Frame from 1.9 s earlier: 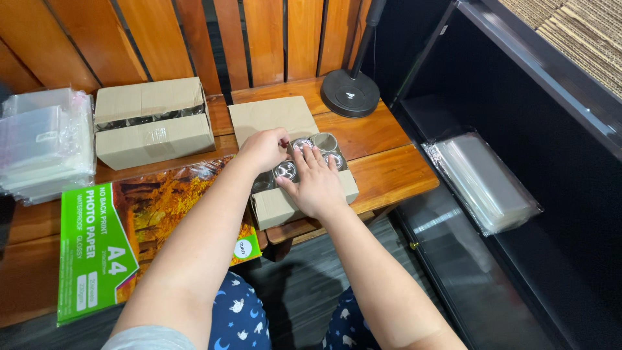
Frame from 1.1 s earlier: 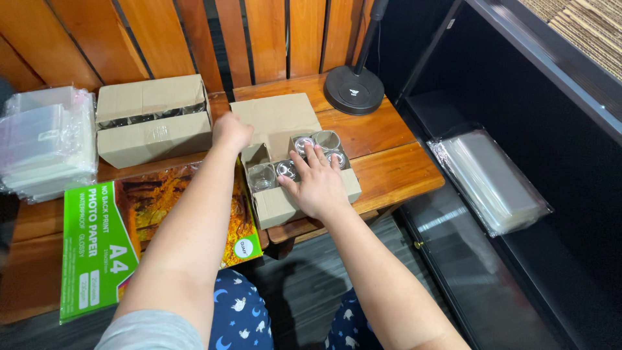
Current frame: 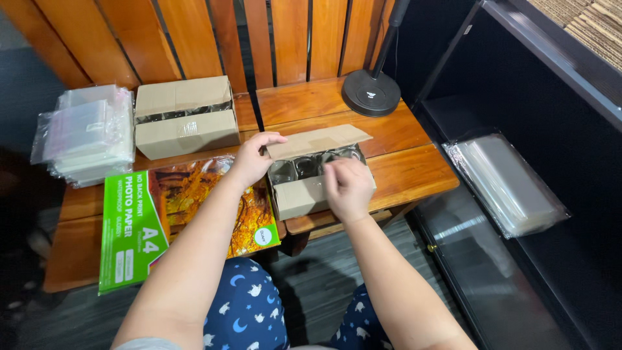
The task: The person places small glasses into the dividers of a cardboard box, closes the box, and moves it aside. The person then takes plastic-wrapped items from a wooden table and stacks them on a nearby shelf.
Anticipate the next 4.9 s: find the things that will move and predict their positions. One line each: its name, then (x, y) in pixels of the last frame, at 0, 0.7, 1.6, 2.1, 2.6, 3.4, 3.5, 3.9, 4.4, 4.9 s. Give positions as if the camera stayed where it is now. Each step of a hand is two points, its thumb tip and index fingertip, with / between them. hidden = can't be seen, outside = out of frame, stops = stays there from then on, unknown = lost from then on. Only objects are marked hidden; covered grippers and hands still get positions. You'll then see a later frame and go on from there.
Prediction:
cardboard box of small glasses: (319, 175) (317, 168) (335, 175) (350, 177) (273, 119) (198, 96) stops
left hand: (279, 155)/(285, 139) (268, 171)/(278, 158) (302, 181)/(284, 177) (313, 184)/(295, 172) (215, 128)/(197, 120) (132, 85)/(117, 83) (133, 93)/(119, 92) (134, 101)/(132, 94) (135, 108)/(132, 95) (152, 107)/(142, 95)
right hand: (325, 165)/(324, 167) (359, 159)/(367, 147) (374, 177)/(377, 174) (393, 189)/(392, 188) (317, 125)/(318, 123) (216, 82)/(222, 82) (217, 85)/(224, 85) (224, 92)/(230, 88) (225, 103)/(232, 89) (313, 146)/(304, 142)

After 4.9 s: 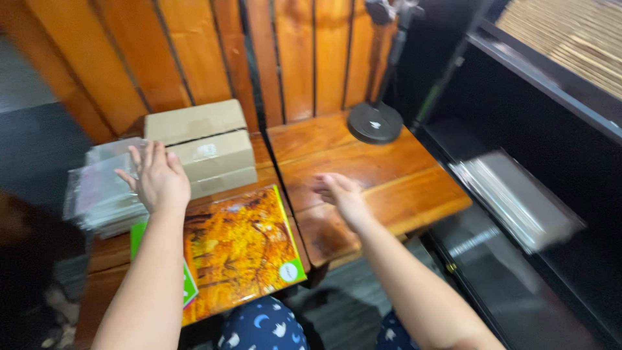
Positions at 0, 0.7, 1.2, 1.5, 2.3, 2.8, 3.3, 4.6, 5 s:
long pack of clear plastic sleeves: (515, 199) (515, 199) (515, 199) (515, 199) (527, 239) (516, 245) (494, 222) (183, 124) (181, 125)
left hand: (172, 154)/(162, 144) (423, 225)/(426, 222) (461, 242)/(462, 239) (485, 233)/(472, 231) (493, 211)/(467, 208) (478, 222)/(459, 217) (455, 215)/(444, 209) (134, 151)/(133, 160) (127, 167)/(113, 172)
right hand: (325, 175)/(316, 172) (515, 253)/(507, 252) (518, 240)/(511, 242) (539, 273)/(535, 275) (568, 292)/(561, 297) (558, 299)/(560, 300) (537, 284)/(545, 279) (235, 129)/(244, 129) (251, 128)/(258, 135)

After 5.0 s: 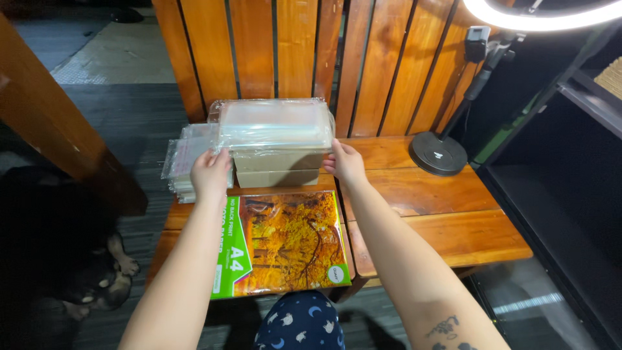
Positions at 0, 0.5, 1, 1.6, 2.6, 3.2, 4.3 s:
left hand: (226, 150)/(211, 152) (272, 231)/(272, 225) (277, 244)/(276, 234) (276, 240)/(275, 233) (278, 244)/(277, 235) (274, 243)/(275, 235) outside
right hand: (336, 139)/(337, 147) (406, 240)/(406, 236) (471, 321)/(471, 318) outside outside outside outside

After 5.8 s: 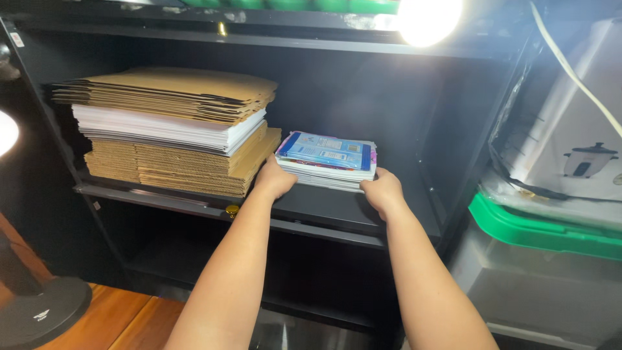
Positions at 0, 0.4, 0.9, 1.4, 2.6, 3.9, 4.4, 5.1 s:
blue printed packet: (328, 151) (326, 156) (325, 173) (324, 177) (326, 178) (273, 202) (38, 293) outside
stack of colorful printed sheets: (327, 168) (326, 174) (326, 198) (321, 206) (320, 216) stops
left hand: (302, 174)/(276, 161) (297, 184)/(283, 169) (300, 211)/(269, 182) (279, 214)/(257, 188) (268, 200)/(271, 187) (181, 248)/(174, 232) outside unknown
right hand: (359, 186)/(371, 173) (370, 189)/(372, 178) (381, 215)/(383, 199) (378, 210)/(387, 204) (383, 211)/(381, 204) (334, 237)/(338, 229) (70, 331)/(86, 313) outside

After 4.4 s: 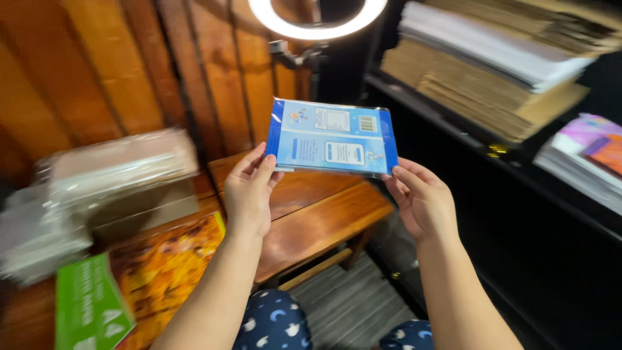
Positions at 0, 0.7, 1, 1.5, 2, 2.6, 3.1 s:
blue printed packet: (332, 137) (154, 153) (143, 161) (125, 154) (150, 157) (150, 157) hidden
left hand: (275, 157)/(265, 145) (83, 173)/(71, 168) (76, 183)/(64, 179) (60, 181)/(44, 176) (145, 205)/(129, 198) (366, 221)/(368, 216) (575, 169)/(585, 159)
right hand: (392, 166)/(396, 161) (191, 153)/(194, 145) (181, 161)/(179, 153) (172, 161)/(168, 151) (268, 186)/(269, 181) (548, 250)/(551, 244) outside

